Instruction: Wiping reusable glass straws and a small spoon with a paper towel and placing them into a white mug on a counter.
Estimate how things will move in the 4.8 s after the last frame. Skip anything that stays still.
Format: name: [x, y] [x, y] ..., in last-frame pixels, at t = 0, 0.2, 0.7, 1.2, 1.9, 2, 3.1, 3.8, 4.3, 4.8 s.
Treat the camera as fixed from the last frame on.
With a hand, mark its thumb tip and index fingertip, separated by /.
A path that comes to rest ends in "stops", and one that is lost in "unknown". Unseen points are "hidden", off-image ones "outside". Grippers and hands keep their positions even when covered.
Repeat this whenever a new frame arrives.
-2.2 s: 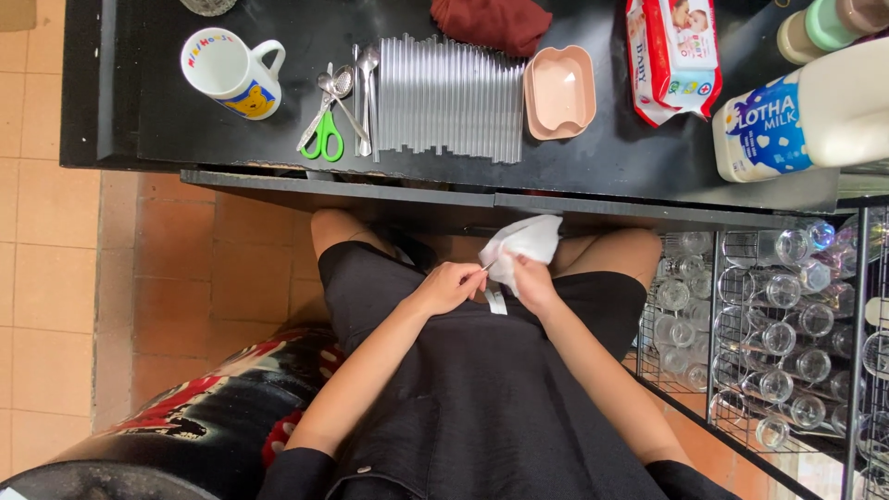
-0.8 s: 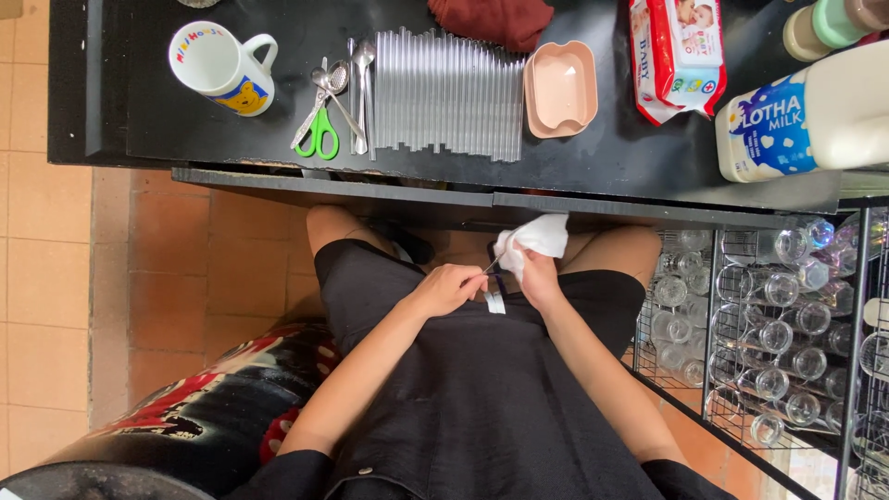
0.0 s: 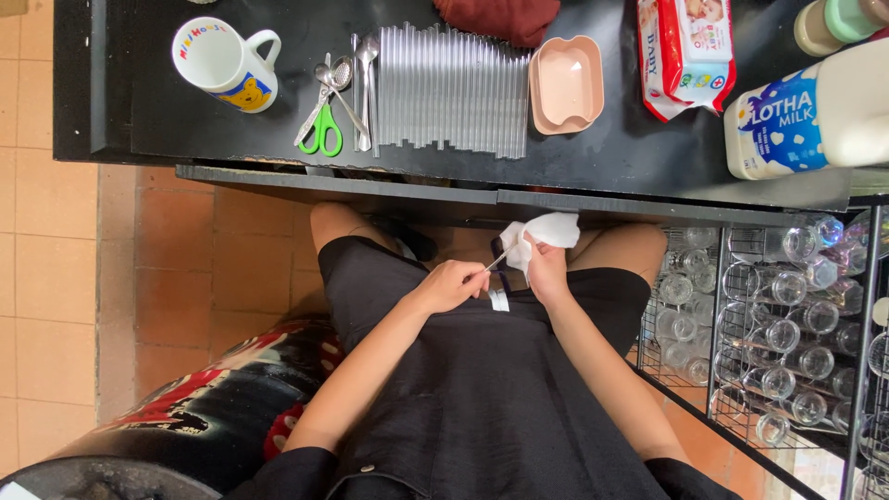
white paper towel: [543, 235] [518, 246] [551, 235] [520, 251] [543, 243] [542, 242] [545, 246] [531, 248] [542, 240] [496, 267]
small metal spoon: [497, 260] [498, 259] [501, 257] [500, 259] [500, 263] [499, 262] [502, 264] [485, 252] [472, 243] [230, 156]
left hand: [487, 275]/[481, 291] [485, 272]/[484, 286] [483, 262]/[483, 288] [489, 265]/[484, 274] [492, 273]/[488, 279] [492, 275]/[485, 281] [495, 275]/[493, 277] [490, 273]/[488, 275] [442, 260]/[441, 260] [205, 207]/[200, 203]
right hand: [525, 234]/[519, 234] [496, 262]/[496, 256] [531, 235]/[526, 230] [497, 257]/[492, 269] [537, 237]/[526, 235] [533, 237]/[521, 236] [545, 236]/[530, 234] [512, 256]/[504, 248] [533, 237]/[522, 231] [487, 283]/[484, 273]

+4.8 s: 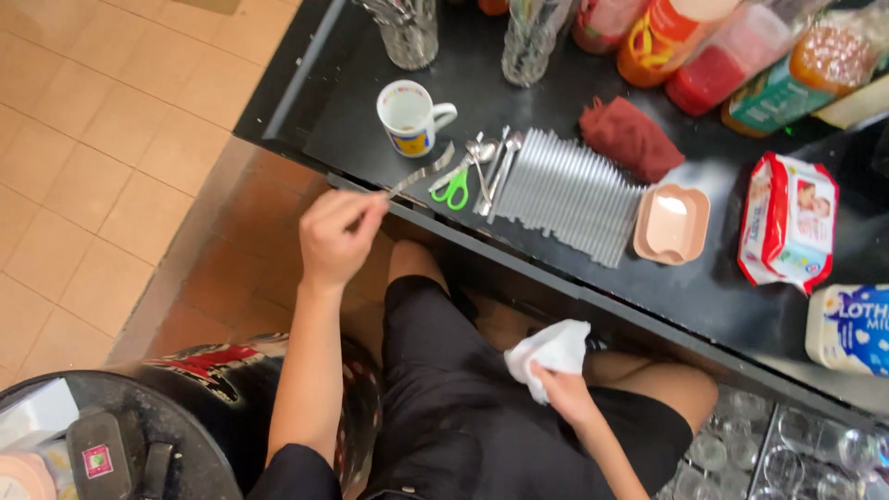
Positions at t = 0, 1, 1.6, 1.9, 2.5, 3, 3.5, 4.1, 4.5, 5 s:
green-handled scissors: [457, 182] [457, 182] [457, 182] [457, 182] [457, 182] [457, 182] [457, 182] [457, 182] [454, 161] [452, 170]
small metal teaspoon: [479, 169] [475, 160] [466, 133] [388, 114] hidden hidden hidden hidden hidden hidden
small ornate metal spoon: [464, 165] [464, 165] [464, 165] [464, 165] [456, 159] [457, 158] [369, 115] [393, 118] stops
left hand: [382, 201]/[381, 196] [488, 182]/[469, 188] [447, 161]/[439, 163] [369, 109]/[366, 109] [439, 180]/[425, 166] [423, 170]/[420, 171] [337, 105]/[333, 103] [485, 176]/[478, 172] [465, 162]/[450, 167] [454, 173]/[435, 167]
right hand: [534, 364]/[532, 354] [518, 364]/[518, 356] [514, 368]/[517, 360] [506, 371]/[506, 361] [508, 366]/[508, 364] [505, 365]/[506, 360] stops

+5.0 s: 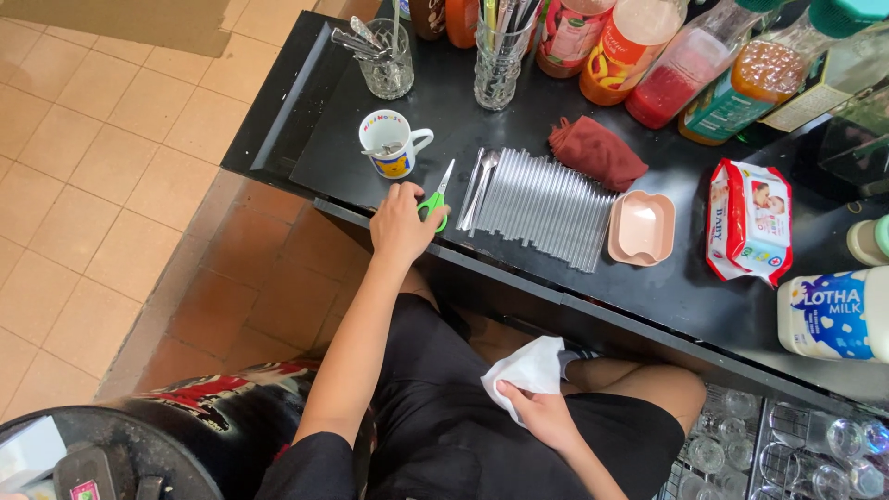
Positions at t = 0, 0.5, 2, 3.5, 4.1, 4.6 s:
white cartoon mug: [389, 143] [389, 143] [389, 143] [389, 143] [410, 140] [431, 166]
green-handled scissors: [436, 203] [419, 184] [386, 149] [386, 149] [394, 147] [408, 160]
long metal spoon: [478, 190] [478, 190] [480, 180] [366, 148] [368, 130] [395, 130]
left hand: [438, 204]/[420, 199] [418, 194]/[408, 191] [474, 203]/[462, 207] [401, 158]/[347, 121] [426, 164]/[394, 122] [414, 206]/[414, 150]

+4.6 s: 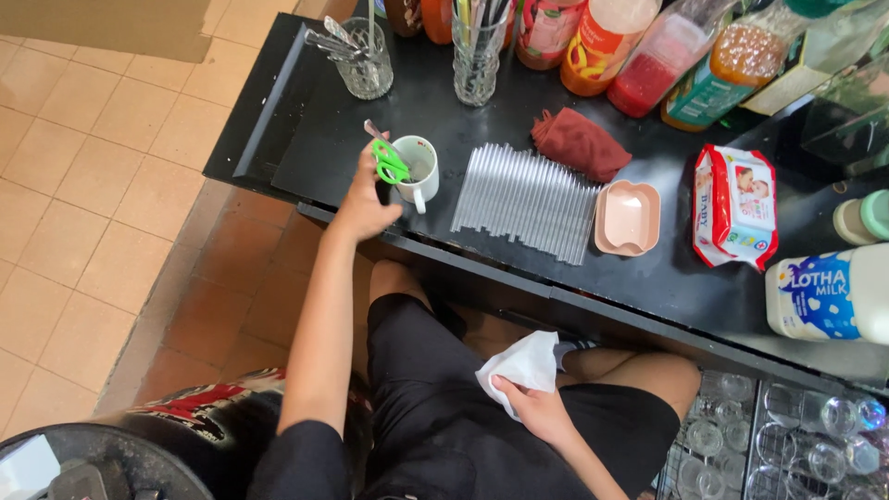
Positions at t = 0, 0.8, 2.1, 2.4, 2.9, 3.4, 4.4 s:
white paper towel: [521, 364] [528, 367] [529, 374] [528, 370] [504, 353] [419, 295] [416, 258]
white cartoon mug: [414, 168] [419, 171] [419, 171] [419, 171] [419, 171] [419, 171] [426, 185]
long metal spoon: [375, 133] [376, 140] [376, 140] [376, 140] [376, 140] [376, 140] [412, 133]
bunch of glass straws: [464, 190] [464, 190] [464, 190] [464, 190] [464, 190] [464, 190] [470, 163]
left hand: [400, 209]/[397, 152] [457, 229]/[438, 223] [397, 192]/[385, 204] [423, 175]/[398, 173] [503, 360]/[504, 331] [397, 259]/[413, 246] [439, 222]/[416, 186]
right hand: [497, 381]/[499, 368] [502, 380]/[502, 372] [503, 386]/[507, 378] [504, 384]/[506, 379] [482, 376]/[481, 359] [490, 271]/[483, 262] [462, 210]/[463, 195]

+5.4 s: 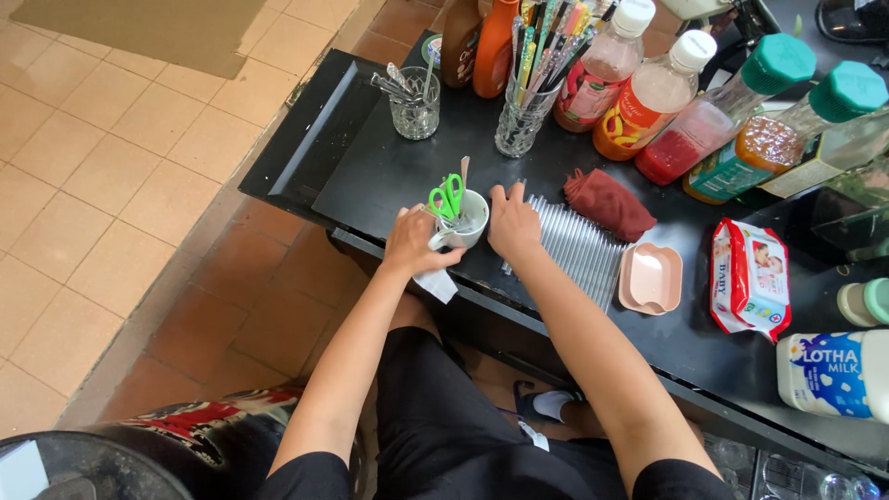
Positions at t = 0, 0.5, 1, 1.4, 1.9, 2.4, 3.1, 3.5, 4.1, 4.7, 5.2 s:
bunch of glass straws: [520, 190] [533, 187] [562, 174] [543, 176] [554, 151] [491, 187] [484, 180] stops
bunch of glass straws: hidden hidden hidden hidden hidden hidden [538, 223] [538, 223] [524, 240] [525, 223] [548, 205]
right hand: [496, 222]/[498, 197] [537, 195]/[538, 169] [573, 188]/[568, 161] [544, 212]/[554, 161] [547, 186]/[613, 125] [503, 168]/[505, 152] [528, 182]/[529, 162] [504, 234]/[513, 208] [498, 229]/[526, 178] [513, 215]/[536, 173] [536, 190]/[569, 163]

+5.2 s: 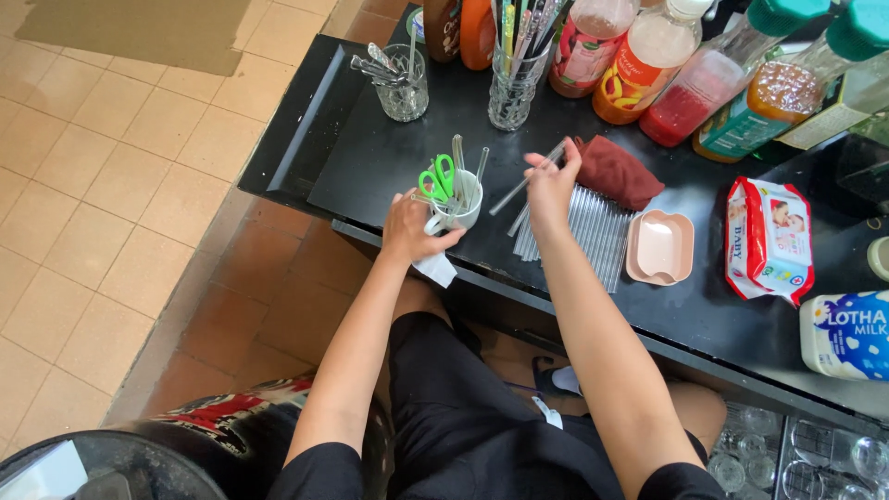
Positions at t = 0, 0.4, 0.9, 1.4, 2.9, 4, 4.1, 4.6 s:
bunch of glass straws: [474, 165] [473, 167] [460, 161] [467, 162] [469, 161] [454, 156] stops
bunch of glass straws: [528, 183] [535, 174] [457, 175] [471, 173] [489, 169] [475, 160] stops
bunch of glass straws: hidden [521, 222] [521, 222] [521, 222] [526, 188] [491, 180] [486, 182] [456, 196]
right hand: [533, 170]/[565, 140] [575, 140]/[584, 128] [476, 159]/[472, 175] [522, 171]/[521, 157] [532, 165]/[535, 156] [510, 184]/[511, 164] [503, 189]/[505, 175] [457, 193]/[462, 179]

